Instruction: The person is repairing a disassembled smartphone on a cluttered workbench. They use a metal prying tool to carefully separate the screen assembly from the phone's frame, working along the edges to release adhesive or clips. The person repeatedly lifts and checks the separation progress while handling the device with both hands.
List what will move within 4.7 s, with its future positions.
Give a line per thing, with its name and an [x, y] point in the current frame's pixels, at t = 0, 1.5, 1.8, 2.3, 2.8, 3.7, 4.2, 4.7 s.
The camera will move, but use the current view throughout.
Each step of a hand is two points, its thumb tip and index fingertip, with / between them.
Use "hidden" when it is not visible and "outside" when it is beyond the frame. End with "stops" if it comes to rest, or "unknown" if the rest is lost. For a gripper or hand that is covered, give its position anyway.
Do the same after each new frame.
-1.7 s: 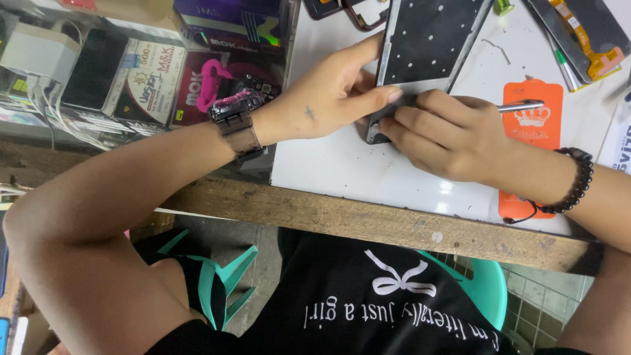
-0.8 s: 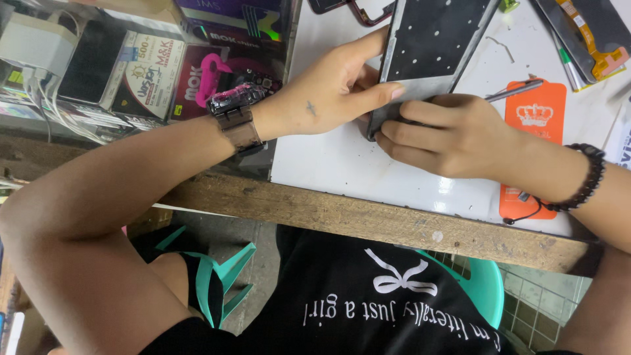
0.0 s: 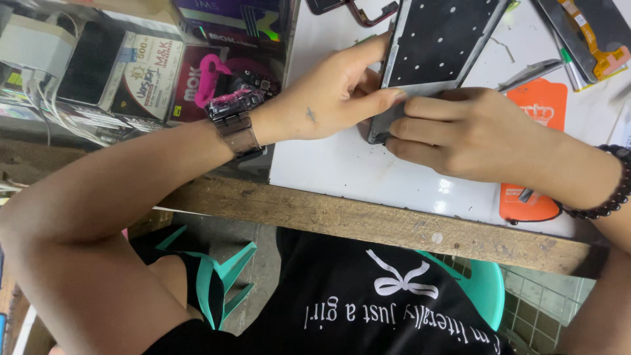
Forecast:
black and silver phone frame: [432, 53] [395, 54] [396, 56] [397, 50] [398, 49] [396, 51] [391, 49] [392, 44]
metal prying tool: [521, 79] [528, 97] [531, 99] [528, 98] [523, 107] [521, 115] stops
left hand: [397, 101]/[413, 61] [392, 143]/[418, 25] [391, 146]/[415, 28] [389, 142]/[420, 23] [389, 140]/[419, 21] stops
right hand: [422, 141]/[396, 137] [417, 94]/[408, 81] [416, 96]/[409, 82] [409, 103]/[403, 89] [409, 112]/[403, 103] [411, 120]/[400, 109] [407, 124]/[399, 117] [409, 124]/[398, 114]

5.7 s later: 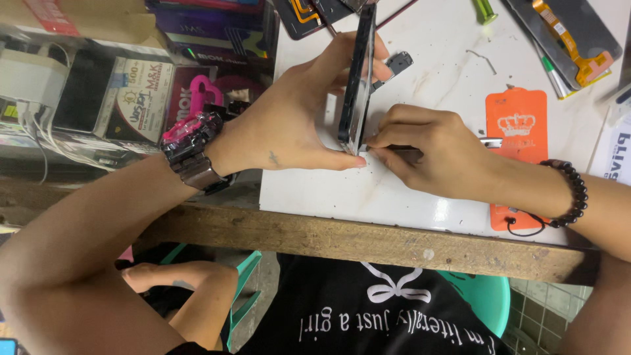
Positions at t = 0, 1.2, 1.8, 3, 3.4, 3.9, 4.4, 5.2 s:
metal prying tool: [489, 143] [489, 139] [494, 132] [496, 132] [495, 130] [495, 130] [494, 131] [492, 136]
left hand: [363, 164]/[375, 60] [359, 164]/[379, 61] [362, 165]/[373, 61] [362, 170]/[379, 68] [363, 171]/[376, 78] [362, 170]/[377, 83] [363, 169]/[378, 75] [362, 165]/[378, 72]
right hand: [379, 153]/[374, 147] [376, 142]/[376, 138] [387, 135]/[379, 128] [386, 122]/[378, 110] [385, 116]/[377, 103] [384, 117]/[381, 105] [382, 122]/[377, 111] [382, 132]/[377, 124]

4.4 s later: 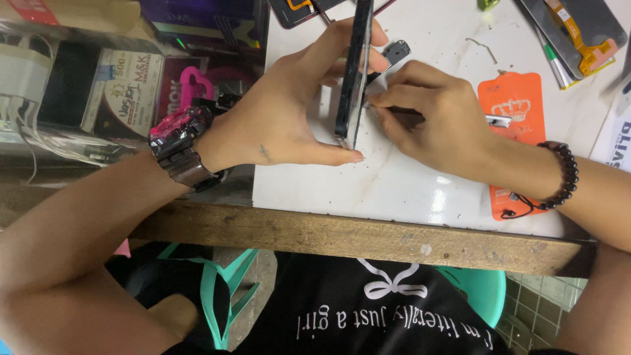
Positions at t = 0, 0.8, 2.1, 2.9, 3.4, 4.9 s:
metal prying tool: [496, 120] [494, 126] [493, 127] [487, 148] [503, 88] [497, 93]
left hand: [360, 161]/[374, 61] [358, 157]/[375, 58] [362, 158]/[373, 40] [360, 158]/[374, 43] [359, 164]/[375, 70] [364, 165]/[378, 68]
right hand: [380, 112]/[374, 100] [379, 122]/[375, 114] [381, 120]/[372, 109] [379, 152]/[366, 140] [390, 101]/[389, 92] [383, 99]/[384, 93]

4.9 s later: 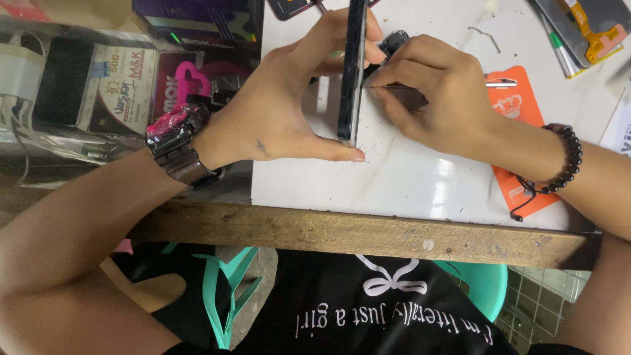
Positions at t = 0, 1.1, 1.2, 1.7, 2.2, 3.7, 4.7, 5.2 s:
black and silver phone frame: [352, 67] [355, 65] [356, 65] [355, 69] [354, 70] [345, 156] [350, 157] [354, 166]
metal prying tool: [497, 84] [499, 85] [498, 87] [486, 136] [495, 100] stops
left hand: [360, 161]/[371, 62] [363, 160]/[374, 56] [362, 159]/[374, 52] [358, 163]/[371, 47] [360, 160]/[374, 53] [368, 156]/[370, 101] [362, 147]/[376, 98] [362, 139]/[378, 116]
right hand: [380, 93]/[381, 86] [377, 90]/[382, 87] [376, 90]/[377, 86] [374, 150]/[365, 142] [380, 102]/[376, 96] [373, 124]/[372, 115] [378, 111]/[380, 104] [383, 115]/[375, 106]

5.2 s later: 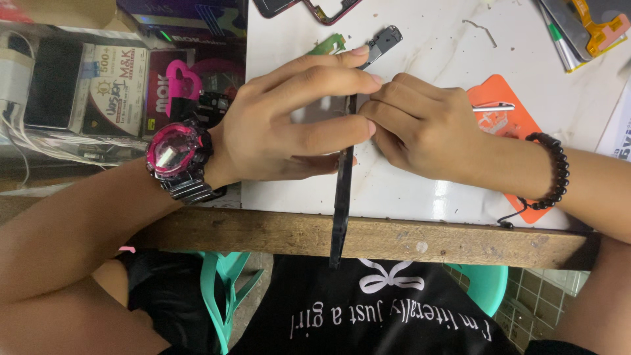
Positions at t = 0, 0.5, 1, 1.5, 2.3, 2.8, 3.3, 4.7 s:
black and silver phone frame: [344, 177] [350, 163] [342, 155] [341, 154] [346, 165] [344, 159] [344, 150] [349, 148]
metal prying tool: [489, 108] [489, 103] [492, 101] [490, 103] [495, 116] [484, 126] [489, 101] [487, 87]
left hand: [353, 148]/[366, 128] [356, 137]/[374, 159] [359, 147]/[370, 154] [350, 137]/[364, 146] [355, 145]/[364, 168] [365, 154]/[367, 168] [351, 136]/[364, 157] [355, 140]/[373, 157]
right hand: [375, 119]/[366, 111] [377, 127]/[377, 114] [373, 107]/[377, 102] [371, 110]/[369, 105] [370, 138]/[375, 130] [366, 136]/[369, 124] [370, 116]/[369, 100] [355, 128]/[376, 114]

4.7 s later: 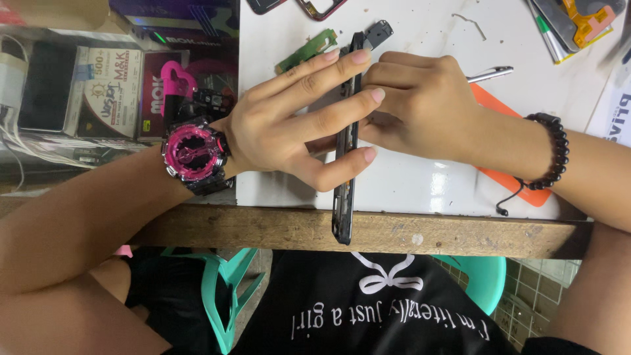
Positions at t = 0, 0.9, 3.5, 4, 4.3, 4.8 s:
black and silver phone frame: [348, 140] [347, 140] [360, 159] [360, 159] [360, 159] [346, 171]
metal prying tool: [484, 76] [479, 64] hidden hidden hidden [538, 139]
orange card with crown logo: [498, 140] [498, 140] [538, 149] [577, 131] [568, 120] [568, 120]
left hand: [356, 130]/[375, 144] [353, 129]/[372, 144] [630, 130]/outside [602, 111]/outside [507, 142]/[629, 79] [302, 241]/[361, 147]
right hand: [355, 119]/[376, 105] [364, 105]/[378, 100] unknown

